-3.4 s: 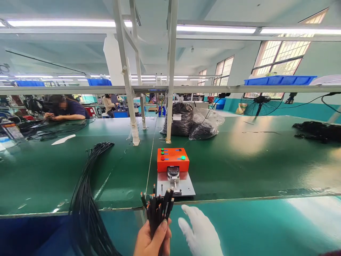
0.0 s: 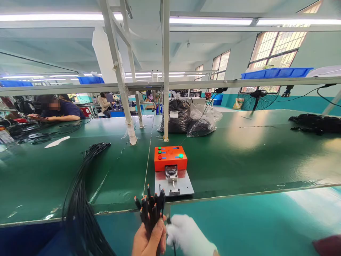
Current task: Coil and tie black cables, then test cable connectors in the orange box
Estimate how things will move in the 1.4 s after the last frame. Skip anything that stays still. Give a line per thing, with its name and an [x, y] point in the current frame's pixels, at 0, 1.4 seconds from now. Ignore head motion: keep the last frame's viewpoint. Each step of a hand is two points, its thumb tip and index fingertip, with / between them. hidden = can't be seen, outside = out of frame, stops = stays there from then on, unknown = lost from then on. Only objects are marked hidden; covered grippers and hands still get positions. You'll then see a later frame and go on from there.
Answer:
left hand: [165, 218]/[166, 222] [161, 214]/[165, 212]
right hand: [167, 218]/[170, 221] [168, 205]/[170, 216]

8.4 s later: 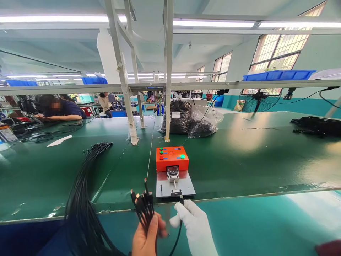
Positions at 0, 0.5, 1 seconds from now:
bundle of black cables: [145, 212] [151, 211] [158, 210]
right hand: [176, 201]/[176, 213] [174, 194]/[172, 204] [169, 215]/[171, 216]

